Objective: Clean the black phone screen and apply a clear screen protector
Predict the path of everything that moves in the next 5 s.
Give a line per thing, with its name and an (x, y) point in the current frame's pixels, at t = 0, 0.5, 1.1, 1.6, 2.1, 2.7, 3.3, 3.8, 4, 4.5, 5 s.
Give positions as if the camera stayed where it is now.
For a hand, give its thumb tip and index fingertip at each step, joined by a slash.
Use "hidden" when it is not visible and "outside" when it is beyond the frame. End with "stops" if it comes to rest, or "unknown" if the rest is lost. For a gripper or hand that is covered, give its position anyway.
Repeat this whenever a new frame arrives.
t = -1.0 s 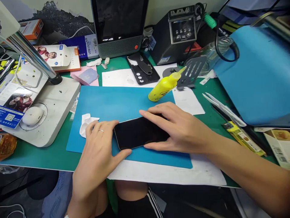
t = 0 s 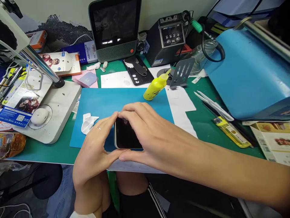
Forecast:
black smartphone: (134, 134) (135, 136) (137, 140) (136, 141) (137, 141) (138, 139) (133, 142) (129, 141) (129, 140) (131, 139) (131, 139)
clear glass screen protector: hidden hidden hidden hidden hidden (139, 139) (143, 133) (139, 112) (135, 113) (129, 114) (130, 113)
white cleaning wipe: (89, 123) (89, 123) (89, 123) (89, 123) (89, 123) (89, 123) (89, 123) (89, 123) (89, 123) (90, 125) (118, 139)
left hand: (130, 149)/(122, 112) (133, 154)/(124, 114) (135, 157)/(125, 117) (139, 160)/(123, 115) (138, 162)/(123, 116) (133, 158)/(124, 118) (123, 154)/(117, 127) (112, 152)/(111, 127) (111, 149)/(113, 128) (91, 125)/(93, 119) (115, 141)/(120, 139)
right hand: (118, 156)/(118, 122) (116, 158)/(117, 126) (122, 164)/(118, 128) (122, 166)/(119, 131) (122, 167)/(119, 130) (121, 156)/(119, 131) (126, 157)/(119, 118) (148, 128)/(152, 95) (148, 128)/(149, 95) (148, 120)/(140, 115) (146, 120)/(140, 116)

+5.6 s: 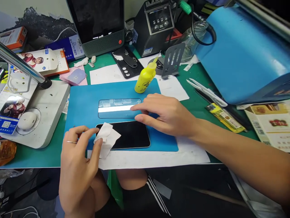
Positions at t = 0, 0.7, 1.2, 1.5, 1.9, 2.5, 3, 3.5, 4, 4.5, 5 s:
white cleaning wipe: (107, 139) (105, 138) (110, 130) (112, 134) (113, 141) (113, 141) (113, 139) (111, 145) (106, 136) (123, 131) (119, 130)
left hand: (98, 139)/(99, 130) (88, 135)/(95, 127) (119, 148)/(128, 137) (107, 142)/(111, 137) (101, 145)/(111, 130) (98, 160)/(111, 146) (115, 162)/(110, 136) (117, 176)/(116, 143) (128, 161)/(112, 127) (162, 171)/(134, 128) (157, 164)/(127, 126)
right hand: (134, 118)/(130, 114) (132, 173)/(118, 143) (134, 174)/(119, 145) (133, 173)/(112, 144) (135, 177)/(111, 146) (129, 167)/(112, 145) (132, 169)/(111, 147) (131, 170)/(111, 147) (144, 137)/(121, 119) (143, 133)/(129, 127) (141, 118)/(139, 121)

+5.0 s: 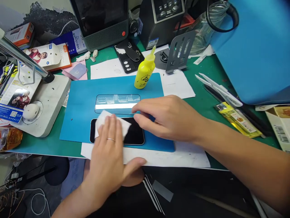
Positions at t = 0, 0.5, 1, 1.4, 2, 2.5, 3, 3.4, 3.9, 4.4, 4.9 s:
white cleaning wipe: (111, 125) (102, 130) (99, 131) (131, 133) (126, 133) (101, 138) (107, 136) (123, 132) (98, 141) (103, 132) (106, 133)
left hand: (147, 162)/(122, 121) (124, 160)/(108, 126) (124, 159)/(107, 127) (171, 180)/(140, 133) (158, 171)/(135, 131) (132, 164)/(115, 134) (125, 163)/(121, 136) (156, 170)/(137, 131) (124, 163)/(109, 135) (128, 156)/(114, 127) (133, 155)/(115, 125)
right hand: (135, 115)/(135, 118) (135, 115)/(137, 121) (134, 115)/(142, 121) (133, 114)/(144, 119) (134, 113)/(143, 120) (133, 116)/(143, 123) (132, 115)/(142, 123) (133, 115)/(141, 123) (133, 113)/(143, 121) stops

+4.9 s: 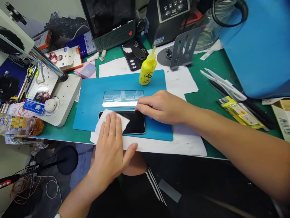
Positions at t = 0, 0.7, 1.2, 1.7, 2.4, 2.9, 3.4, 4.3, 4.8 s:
white cleaning wipe: (111, 122) (111, 128) (129, 114) (109, 117) (110, 119) (109, 117) (120, 115) (105, 111) (114, 113)
left hand: (135, 141)/(120, 115) (135, 147)/(120, 120) (175, 140)/(143, 110) (143, 134)/(120, 110) (142, 133)/(121, 110) (141, 131)/(120, 109) (154, 135)/(131, 108) (134, 126)/(114, 105) (145, 127)/(125, 105)
right hand: (136, 106)/(146, 112) (135, 105)/(145, 112) (138, 100)/(131, 103) (137, 99)/(129, 103) (135, 97)/(127, 102) (136, 100)/(129, 106) (138, 97)/(130, 105) (138, 96)/(132, 105) (138, 96)/(134, 105)

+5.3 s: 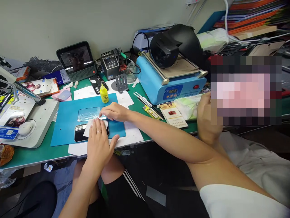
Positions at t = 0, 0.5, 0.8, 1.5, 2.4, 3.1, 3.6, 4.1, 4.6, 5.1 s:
clear glass screen protector: (92, 114) (92, 114) (92, 114) (92, 114) (92, 114) (92, 114) (92, 115) (96, 110) (100, 113) (100, 115)
white cleaning wipe: (95, 126) (87, 127) (95, 128) (84, 128) (94, 130) (82, 129) (64, 122) (63, 123) (62, 124) (61, 125)
left hand: (117, 135)/(102, 121) (107, 136)/(95, 122) (116, 138)/(103, 123) (105, 137)/(92, 122) (122, 145)/(104, 126) (102, 141)/(94, 125) (63, 124)/(70, 123) (100, 113)/(99, 100) (99, 119)/(104, 106) (101, 122)/(104, 103)
right hand: (101, 112)/(100, 119) (101, 111)/(100, 119) (100, 112)/(100, 119) (101, 112)/(100, 119) (102, 109)/(102, 113) (103, 112)/(103, 108) (104, 120)/(104, 108) (103, 117)/(102, 105) (106, 118)/(104, 108) (102, 101)/(105, 109)

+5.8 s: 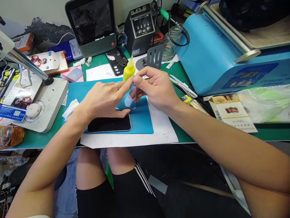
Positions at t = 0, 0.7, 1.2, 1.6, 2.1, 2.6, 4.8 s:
clear glass screen protector: (126, 100) (121, 97) (112, 104) (111, 115) (106, 120) (102, 120) (101, 119)
left hand: (125, 107)/(131, 81) (131, 114)/(124, 73) unknown
right hand: (133, 75)/(133, 83) (127, 137)/(118, 112) (123, 116)/(115, 99) (121, 123)/(114, 111) (118, 133)/(110, 118) (126, 134)/(106, 117) (124, 131)/(111, 121)

